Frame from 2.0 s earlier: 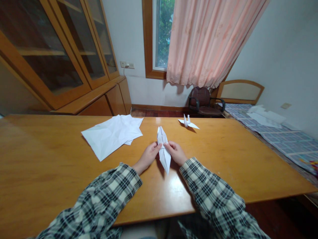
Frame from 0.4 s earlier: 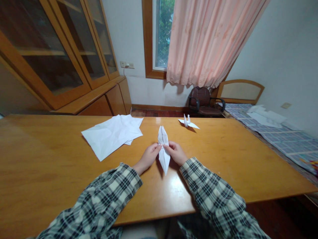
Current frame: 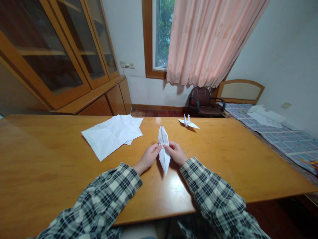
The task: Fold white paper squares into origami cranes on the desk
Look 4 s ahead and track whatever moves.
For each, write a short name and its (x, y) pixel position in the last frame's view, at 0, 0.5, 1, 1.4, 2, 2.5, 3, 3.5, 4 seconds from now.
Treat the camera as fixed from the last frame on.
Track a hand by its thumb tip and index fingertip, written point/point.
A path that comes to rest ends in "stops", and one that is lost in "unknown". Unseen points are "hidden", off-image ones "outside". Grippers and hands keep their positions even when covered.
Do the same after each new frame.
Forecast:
left hand: (162, 145)/(162, 152) (162, 145)/(162, 150) (162, 144)/(161, 149) (162, 143)/(160, 146) (162, 144)/(161, 145) (161, 143)/(162, 144) (159, 142)/(160, 142) stops

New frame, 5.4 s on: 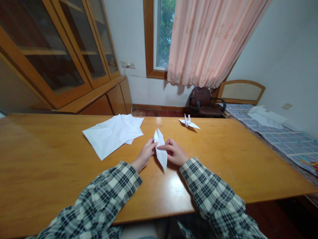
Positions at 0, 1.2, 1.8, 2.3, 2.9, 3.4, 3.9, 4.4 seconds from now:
partly folded white paper crane: (160, 149) (162, 141) stops
left hand: (159, 143)/(159, 141) (163, 145)/(162, 142) (162, 144)/(164, 145) (165, 147)/(165, 145) (163, 143)/(164, 146) stops
right hand: (164, 153)/(158, 148) (163, 149)/(162, 149) (164, 148)/(170, 146) (162, 149)/(169, 147) (166, 144)/(166, 145) (165, 144)/(167, 147) (165, 144)/(168, 148) (165, 143)/(169, 145)

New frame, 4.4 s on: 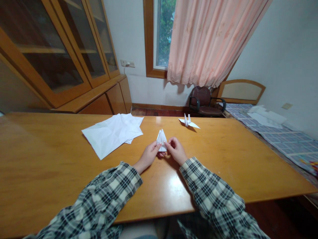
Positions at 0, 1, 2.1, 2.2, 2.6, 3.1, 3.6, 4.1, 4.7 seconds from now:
partly folded white paper crane: (161, 141) (160, 141) (163, 143) (162, 143) (163, 143) (165, 147) (166, 151) (167, 151) (165, 145)
left hand: (162, 144)/(163, 148) (161, 143)/(161, 149) (162, 145)/(163, 148) (162, 145)/(162, 149) (163, 146)/(162, 150) (165, 148)/(164, 153) (167, 151)/(167, 155) (167, 152)/(167, 156) (165, 149)/(165, 151)
right hand: (165, 143)/(169, 145) (161, 147)/(166, 156) (164, 144)/(165, 150) (164, 144)/(165, 150) (165, 144)/(166, 151) (166, 142)/(167, 151) (168, 141)/(168, 148) stops

